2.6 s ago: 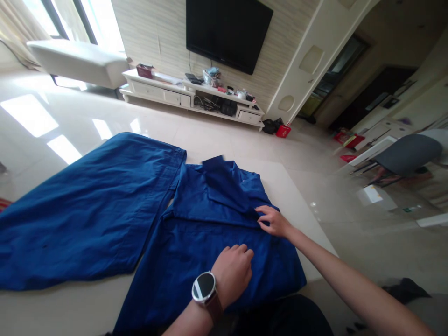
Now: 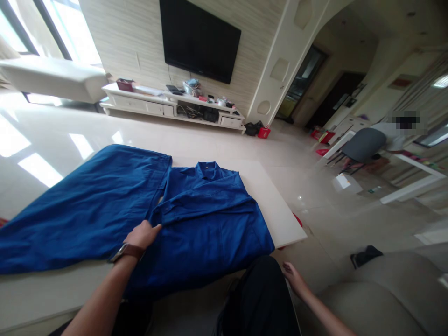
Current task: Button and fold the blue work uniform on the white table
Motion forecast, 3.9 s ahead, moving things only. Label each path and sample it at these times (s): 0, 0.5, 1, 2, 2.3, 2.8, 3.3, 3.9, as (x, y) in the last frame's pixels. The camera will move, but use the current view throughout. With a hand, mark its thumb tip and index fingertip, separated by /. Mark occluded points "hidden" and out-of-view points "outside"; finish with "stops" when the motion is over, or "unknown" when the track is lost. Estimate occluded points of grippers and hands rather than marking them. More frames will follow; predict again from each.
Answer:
plain blue work shirt: (206, 224) (218, 238) (241, 285) (221, 221) (221, 223) (224, 220) (245, 191) (256, 183)
right hand: (282, 268)/(279, 263) (272, 263)/(268, 268) (294, 237)/(287, 228) (261, 192)/(261, 187) (243, 238)/(242, 225) (244, 245)/(243, 229) (245, 209)/(254, 204) (252, 198)/(260, 195)

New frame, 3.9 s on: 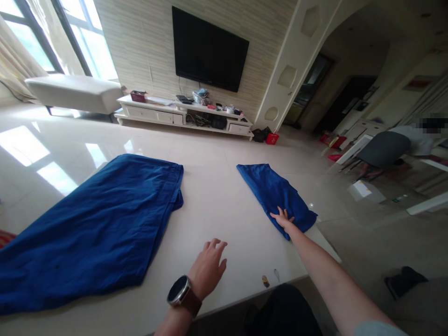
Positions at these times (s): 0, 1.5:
left hand: (223, 261)/(228, 246) (149, 265)/(157, 247)
right hand: (270, 212)/(279, 207) (290, 318)/(275, 293)

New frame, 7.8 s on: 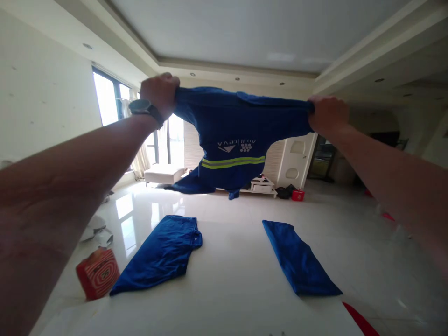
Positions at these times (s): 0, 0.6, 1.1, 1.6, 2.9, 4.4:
blue work jacket with reflective stripes: (234, 135) (223, 274) (223, 297) (219, 285) (217, 288) (215, 282)
left hand: (178, 89)/(168, 113) (158, 317)/(172, 301) outside (232, 316)/(236, 314) (249, 310)/(255, 308) (243, 299)/(249, 303)
right hand: (313, 108)/(315, 122) (291, 327)/(277, 310) outside (271, 304)/(270, 305) (248, 231)/(246, 230) (306, 246)/(307, 250)

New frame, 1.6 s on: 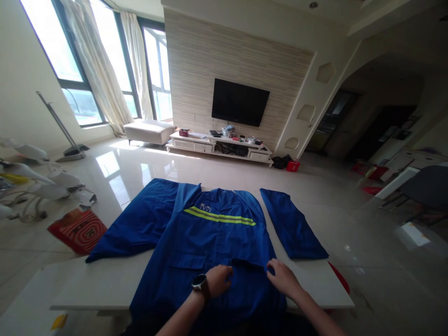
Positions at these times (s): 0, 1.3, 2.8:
left hand: (228, 283)/(232, 279) (245, 273)/(249, 271) (239, 265)/(245, 268)
right hand: (269, 270)/(266, 270) (245, 198)/(244, 197) (310, 218)/(309, 222)

